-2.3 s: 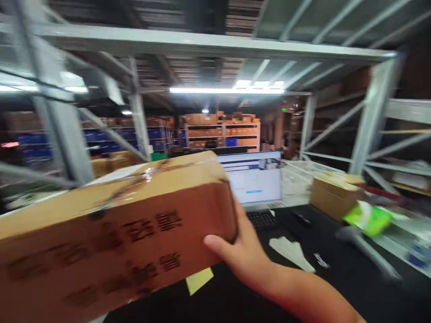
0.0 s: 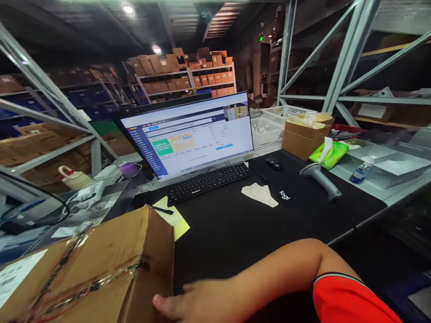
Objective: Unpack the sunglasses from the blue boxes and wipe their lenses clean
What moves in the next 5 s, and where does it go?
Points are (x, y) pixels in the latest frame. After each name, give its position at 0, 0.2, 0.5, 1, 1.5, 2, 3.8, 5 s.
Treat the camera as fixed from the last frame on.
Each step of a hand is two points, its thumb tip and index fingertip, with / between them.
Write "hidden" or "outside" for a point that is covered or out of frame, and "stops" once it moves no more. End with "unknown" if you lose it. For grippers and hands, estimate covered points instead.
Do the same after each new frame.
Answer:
taped cardboard parcel with white shipping label: (88, 274) (57, 308) outside outside outside outside outside outside
black utility knife: (259, 175) (259, 175) (254, 168) (247, 157) (157, 282) (197, 203) hidden (78, 261)
right hand: outside (216, 224)/(211, 217) unknown

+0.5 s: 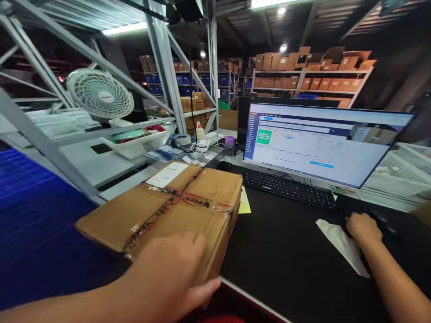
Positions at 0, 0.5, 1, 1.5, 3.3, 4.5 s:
taped cardboard parcel with white shipping label: (168, 215) (171, 220) (170, 223) (168, 224) (147, 233) (172, 227)
black utility knife: (357, 209) (355, 192) (232, 230) (273, 197) hidden (202, 180)
left hand: (205, 268)/(192, 255) (195, 249)/(190, 260) (175, 265)/(176, 277) (172, 276)/(169, 292) (106, 265)/(130, 246) (172, 214)/(179, 199)

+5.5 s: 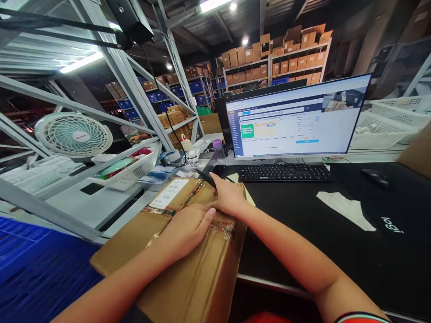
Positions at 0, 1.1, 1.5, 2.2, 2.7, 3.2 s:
taped cardboard parcel with white shipping label: (182, 247) (190, 233) (186, 236) (181, 248) (179, 246) (180, 229)
black utility knife: (208, 179) (206, 179) (219, 214) (243, 231) (204, 178) hidden
left hand: (215, 211)/(216, 223) (192, 201)/(190, 229) (195, 213)/(201, 224) (206, 207)/(198, 229) (203, 213)/(186, 238) (200, 252)/(202, 235)
right hand: (209, 207)/(210, 174) (206, 205)/(207, 177) (241, 213)/(235, 218) (250, 238)/(258, 236) (203, 200)/(209, 169) (203, 199)/(207, 177)

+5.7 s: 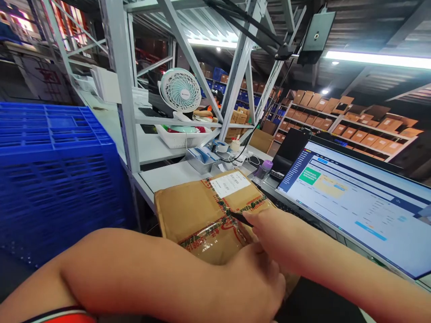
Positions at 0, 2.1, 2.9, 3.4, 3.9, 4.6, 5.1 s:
taped cardboard parcel with white shipping label: (215, 224) (223, 221) (233, 230) (253, 253) (254, 255) (223, 237) (218, 244)
black utility knife: (240, 218) (270, 223) (270, 205) (269, 206) (277, 205) (289, 251) (290, 292)
left hand: outside/(275, 288) outside/(262, 300) (296, 256)/(264, 254) (269, 225)/(246, 244) (279, 219)/(247, 232) (216, 235)/(192, 226) (223, 204)/(201, 190)
right hand: (260, 237)/(249, 227) (288, 245)/(272, 210) (277, 216)/(275, 213) (286, 218)/(277, 217) (287, 218)/(280, 217) (296, 279)/(256, 253) outside/(252, 289)

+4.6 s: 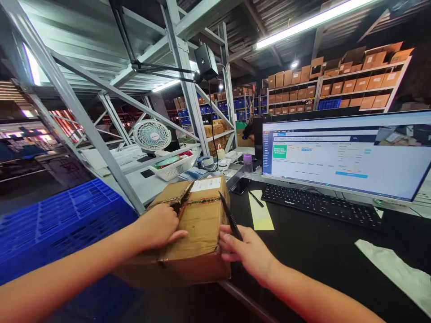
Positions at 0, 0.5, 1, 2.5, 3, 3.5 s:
taped cardboard parcel with white shipping label: (185, 229) (181, 235) hidden (199, 230) (191, 241) (196, 239)
black utility knife: (230, 220) (224, 246) (307, 222) (293, 218) (257, 258) (267, 230)
left hand: (189, 231)/(172, 232) (192, 206)/(178, 203) unknown
right hand: (218, 234)/(214, 232) (219, 268)/(206, 256) (295, 228)/(285, 228) (304, 228)/(303, 224) (274, 256)/(259, 246) (280, 231)/(269, 223)

